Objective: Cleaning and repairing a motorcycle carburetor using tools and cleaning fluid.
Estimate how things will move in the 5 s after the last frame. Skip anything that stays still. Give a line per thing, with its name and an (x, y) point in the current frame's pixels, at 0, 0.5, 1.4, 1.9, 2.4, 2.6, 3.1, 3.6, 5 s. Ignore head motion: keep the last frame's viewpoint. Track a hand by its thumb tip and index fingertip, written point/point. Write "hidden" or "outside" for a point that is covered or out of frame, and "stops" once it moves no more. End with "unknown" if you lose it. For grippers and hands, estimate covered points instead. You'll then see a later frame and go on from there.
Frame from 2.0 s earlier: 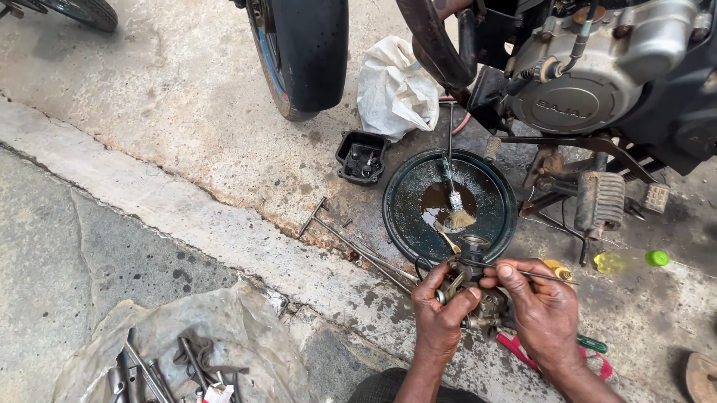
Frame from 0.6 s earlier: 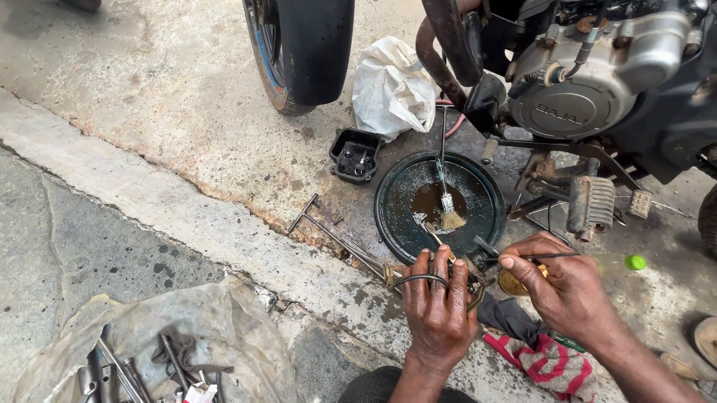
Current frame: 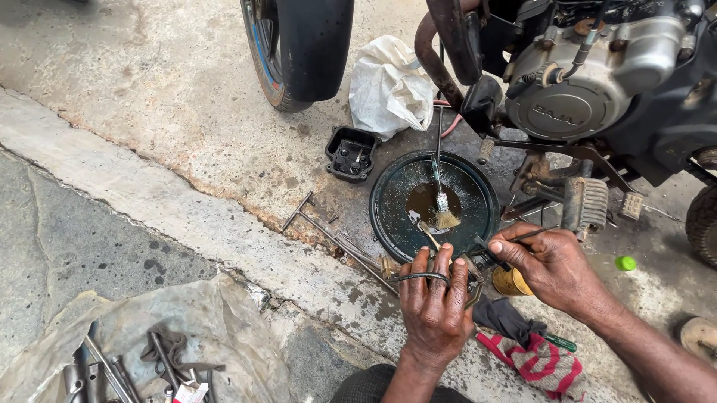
metal carburetor with black cable: (457, 275) (406, 273) (386, 256) (404, 258) (423, 245) (423, 240) (419, 235) (420, 234) (414, 256)
green-handled paintbrush: (441, 197) (441, 197) (441, 197) (454, 191) (488, 191) (429, 193) (421, 195) (470, 175) (474, 216)
left hand: (463, 283)/(460, 259) (419, 278)/(406, 255) (398, 268)/(370, 251) (406, 264)/(390, 242) (420, 260)/(419, 236) (425, 255)/(425, 239) (423, 246)/(423, 233) (427, 246)/(409, 226) (412, 258)/(404, 241)
right hand: (500, 248)/(496, 247) (507, 236)/(502, 237) (491, 212)/(489, 220) (443, 204)/(458, 203) (467, 208)/(473, 196) (427, 212)/(433, 208) (427, 216)/(435, 213) (452, 203)/(455, 194) (448, 241)/(447, 231)

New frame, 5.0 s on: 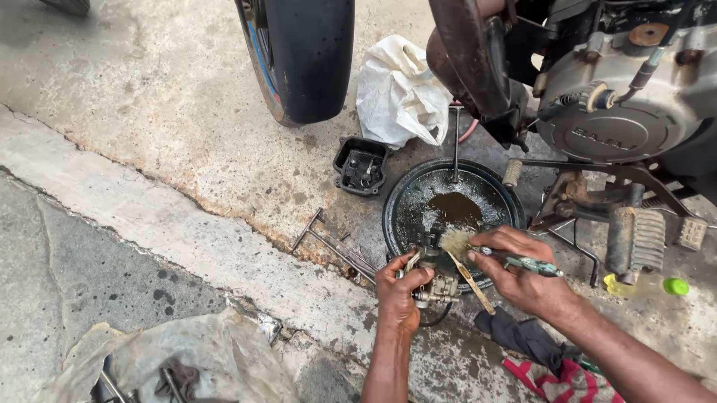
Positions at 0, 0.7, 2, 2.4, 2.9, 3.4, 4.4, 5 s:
metal carburetor with black cable: (432, 278) (440, 284) (436, 279) (413, 286) outside outside outside outside
green-handled paintbrush: (500, 256) (506, 244) (492, 218) (490, 226) stops
pink and grey striped cloth: (557, 382) (557, 382) (557, 382) (548, 389) (662, 346) outside outside outside
left hand: (430, 281)/(421, 260) (434, 286)/(433, 262) (446, 291)/(433, 263) (413, 292)/(401, 263) outside/(517, 349) outside outside outside
right hand: (470, 263)/(468, 251) (473, 243)/(474, 233) (475, 231)/(487, 238) (586, 396)/(579, 369) (691, 383)/(637, 353) outside outside outside

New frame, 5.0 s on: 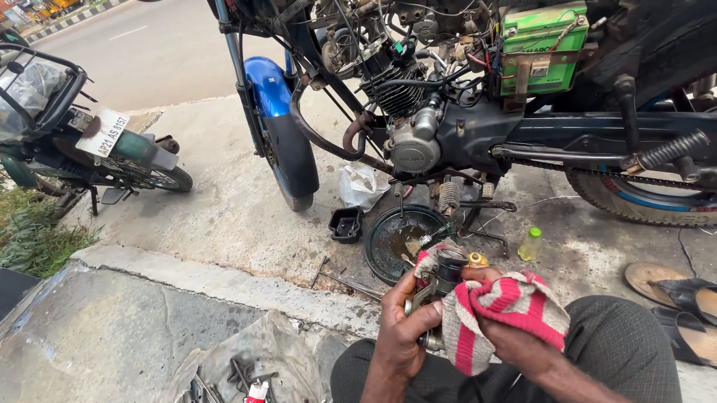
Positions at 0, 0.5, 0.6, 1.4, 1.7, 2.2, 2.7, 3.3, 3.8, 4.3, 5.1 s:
metal carburetor with black cable: (441, 293) (457, 294) (465, 294) (469, 326) (478, 339) (448, 289) (453, 295) (450, 299) (449, 296) (442, 290) (458, 290)
pink and grey striped cloth: (499, 310) (515, 316) (522, 325) (487, 328) (491, 330) (474, 332) (485, 326) (490, 318) (481, 315) (474, 323) (483, 315)
left hand: (441, 307)/(443, 259) (468, 303)/(409, 253) (471, 308)/(413, 253) (454, 352)/(396, 296) (441, 349)/(413, 280) (418, 290)/(411, 266) (435, 300)/(425, 276) (423, 300)/(428, 280) (422, 289)/(427, 276) (422, 281)/(429, 277) (426, 299)/(422, 287)
right hand: (457, 322)/(454, 287) (479, 306)/(484, 269) (492, 306)/(493, 276) (497, 336)/(480, 279) (503, 325)/(484, 285) (476, 307)/(485, 271) (467, 313)/(468, 285) (495, 288)/(494, 269) (479, 318)/(473, 281) (463, 361)/(459, 321) (484, 300)/(481, 291)

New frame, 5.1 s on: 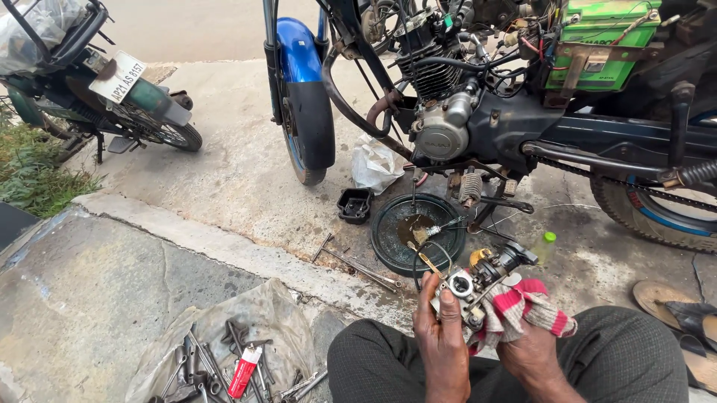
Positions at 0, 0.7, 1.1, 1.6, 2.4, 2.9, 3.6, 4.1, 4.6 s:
metal carburetor with black cable: (476, 284) (476, 313) (476, 325) (475, 350) (465, 322) (481, 322) (474, 315) (473, 299) (460, 311)
pink and grey striped cloth: (518, 310) (619, 306) (550, 356) (556, 391) (546, 311) (526, 300) (599, 369) (577, 346) (569, 312)
left hand: (444, 289)/(438, 277) (442, 291)/(447, 275) (477, 322)/(469, 295) (485, 343)/(490, 316) (432, 291)/(438, 277) (472, 320)/(462, 294) (443, 294)/(449, 289) (441, 288)/(446, 274) (441, 282)/(449, 279)
right hand: (502, 299)/(499, 289) (551, 309)/(555, 257) (542, 324)/(501, 318) (554, 352)/(544, 354) (528, 313)/(507, 301) (521, 292)/(507, 296) (561, 331)/(558, 331) (523, 323)/(531, 334) (519, 317)/(490, 271)

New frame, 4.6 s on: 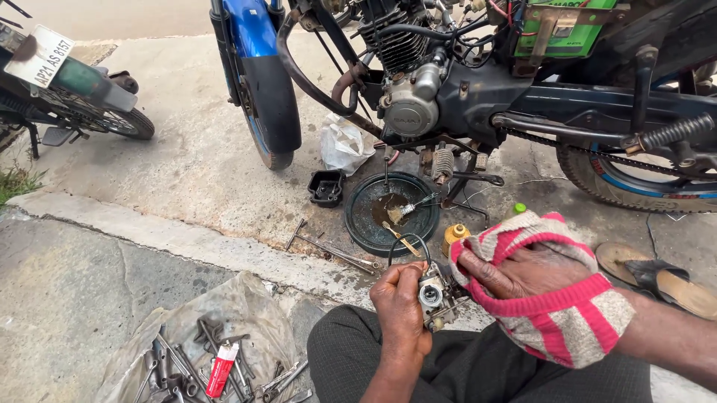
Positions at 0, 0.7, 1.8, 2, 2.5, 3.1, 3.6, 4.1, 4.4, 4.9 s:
metal carburetor with black cable: (437, 294) (442, 291) (445, 280) (444, 285) (455, 295) (461, 287) (442, 264) (422, 249) (423, 251) (433, 282)
pink and grey striped cloth: (543, 289) (538, 292) (506, 324) (530, 312) (566, 289) (549, 311) (506, 318) (461, 315) (541, 311) (547, 351)
left hand: (416, 267)/(425, 263) (420, 270)/(425, 260) (402, 270)/(415, 257) (402, 267)/(421, 256) (417, 274)/(429, 262) (429, 262)/(434, 249) (422, 259)/(421, 248) (407, 243)/(406, 228) (384, 242)/(389, 228) (395, 262)/(400, 248)
right hand: (495, 297)/(465, 253) (484, 297)/(460, 269) (466, 328)/(469, 294) (482, 317)/(487, 294) (541, 285)/(533, 275) (549, 304)/(548, 276) (504, 314)/(487, 295) (462, 331)/(478, 283) (559, 355)/(539, 324) outside/(521, 383)

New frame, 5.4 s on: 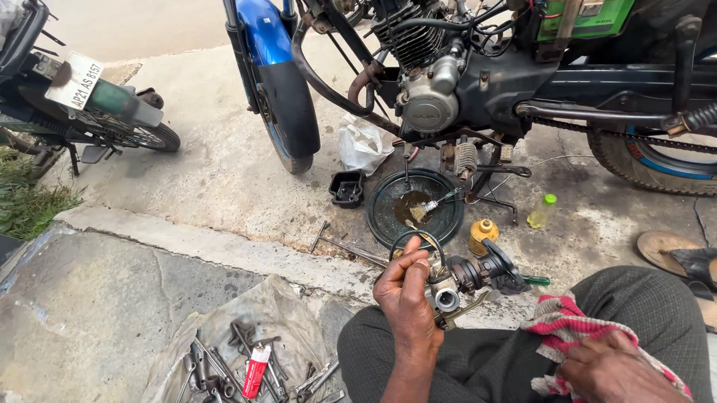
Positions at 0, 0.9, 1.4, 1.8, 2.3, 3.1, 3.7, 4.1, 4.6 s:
metal carburetor with black cable: (459, 282) (479, 283) (484, 280) (487, 278) (484, 269) (488, 276) (491, 279) (488, 281) (494, 288)
pink and grey striped cloth: (583, 338) (506, 324) (494, 336) (504, 328) (501, 336) (502, 333) (513, 346) (517, 345) (526, 362)
left hand: (422, 266)/(426, 251) (441, 268)/(445, 257) (451, 267)/(452, 258) (451, 267)/(452, 251) (462, 262)/(463, 241) (451, 260)/(452, 239) (458, 277)/(459, 253) (459, 296)/(459, 265) (468, 303)/(464, 271)
right hand: (576, 384)/(565, 375) (527, 313)/(530, 295) (492, 329)/(498, 307) (513, 307)/(513, 295) (521, 335)/(498, 297) (505, 324)/(503, 304) (506, 331)/(506, 317) (520, 328)/(521, 313) (522, 335)/(515, 324)

